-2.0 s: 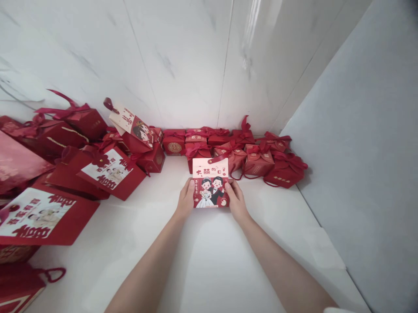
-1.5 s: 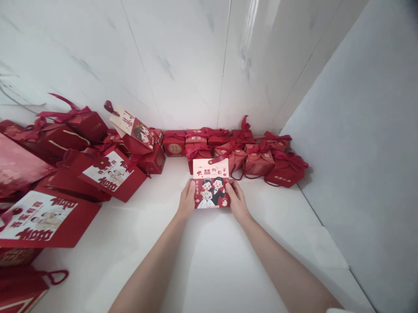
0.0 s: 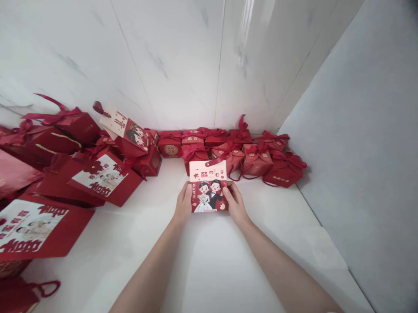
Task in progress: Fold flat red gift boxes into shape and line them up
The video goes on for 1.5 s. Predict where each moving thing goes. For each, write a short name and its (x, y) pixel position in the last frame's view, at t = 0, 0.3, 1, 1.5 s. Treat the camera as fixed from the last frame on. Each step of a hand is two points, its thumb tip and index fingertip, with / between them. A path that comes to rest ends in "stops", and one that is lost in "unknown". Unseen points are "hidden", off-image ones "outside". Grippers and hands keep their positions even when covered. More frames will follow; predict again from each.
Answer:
left hand: (191, 183)/(199, 183) (191, 183)/(199, 183) (191, 183)/(199, 182) (183, 185)/(199, 183)

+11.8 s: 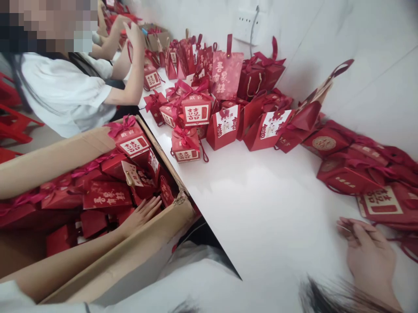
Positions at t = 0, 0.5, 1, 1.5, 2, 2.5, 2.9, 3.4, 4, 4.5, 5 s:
red tapered gift box with white picture label and window: (268, 129) (268, 129) (268, 129) (268, 129) (295, 156) (320, 183) (329, 172) (317, 177) stops
right hand: (351, 229)/(355, 224) (349, 221)/(347, 219) (348, 214)/(339, 212) (355, 208)/(341, 207) (355, 205)/(340, 204) (370, 210)/(371, 196) (388, 205)/(363, 199) (380, 202)/(362, 197) (384, 201)/(364, 196) (386, 202)/(369, 197) (386, 200)/(370, 198)

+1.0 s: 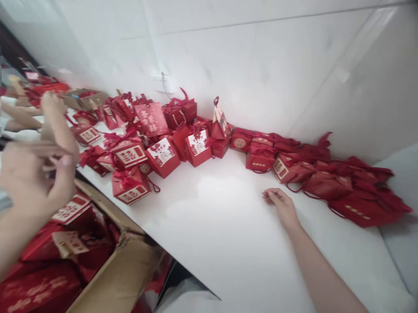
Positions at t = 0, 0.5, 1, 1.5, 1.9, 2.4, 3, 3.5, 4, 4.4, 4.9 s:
red tapered gift box with white picture label and window: (198, 146) (198, 146) (226, 161) (253, 175) (254, 165) (250, 171) (250, 171) (250, 171) (251, 171) (263, 172) (250, 158)
left hand: (73, 161)/(76, 159) (227, 139)/(227, 130) unknown
right hand: (267, 191)/(266, 192) (267, 185)/(264, 188) (267, 183)/(263, 186) (271, 184)/(271, 173) (278, 175)/(270, 176) (273, 175)/(268, 176) (276, 174)/(269, 175) (276, 174)/(271, 174) (275, 173)/(271, 175) (285, 176)/(282, 176) (277, 174)/(278, 165)

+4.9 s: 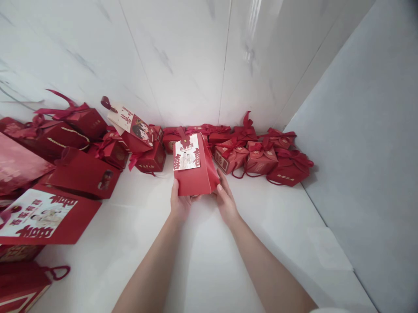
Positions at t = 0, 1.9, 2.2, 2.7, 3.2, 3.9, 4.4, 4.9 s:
red tapered gift box with white picture label and window: (194, 165) (210, 179) (214, 168) (210, 167) (206, 168) (211, 167) (204, 179) (210, 179)
left hand: (177, 178)/(190, 173) (196, 191)/(202, 174) (193, 182)/(200, 180) (190, 181)/(197, 178) (188, 182)/(196, 172) (186, 185)/(195, 173) (206, 204)/(197, 178) (207, 203)/(201, 180)
right hand: (218, 184)/(218, 170) (221, 181)/(219, 170) (235, 176)/(224, 171) (228, 184)/(221, 171) (221, 184)/(219, 172) (229, 176)/(219, 172) (215, 182)/(208, 183) (217, 180)/(213, 180)

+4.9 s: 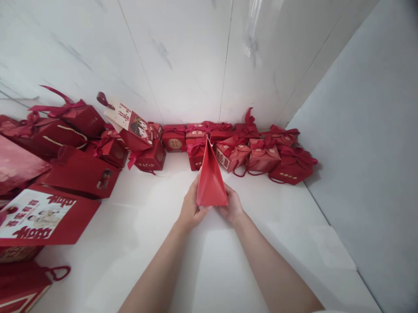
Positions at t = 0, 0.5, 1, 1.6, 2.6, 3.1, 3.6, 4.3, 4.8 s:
red tapered gift box with white picture label and window: (211, 177) (208, 176) (205, 173) (199, 169) (174, 170) (162, 178) (197, 184) (197, 171) (203, 180)
left hand: (208, 202)/(202, 179) (207, 202)/(204, 185) (185, 193)/(196, 178) (187, 180)/(191, 170) (182, 182)/(196, 172) (168, 188)/(179, 177) (207, 208)/(208, 191) (198, 189)/(196, 177) (194, 181)/(192, 174)
right hand: (219, 178)/(214, 178) (219, 179)/(214, 175) (224, 179)/(217, 170) (217, 186)/(220, 167) (222, 181)/(210, 175) (220, 181)/(209, 177) (222, 192)/(207, 177) (235, 177)/(221, 172) (215, 181)/(217, 173)

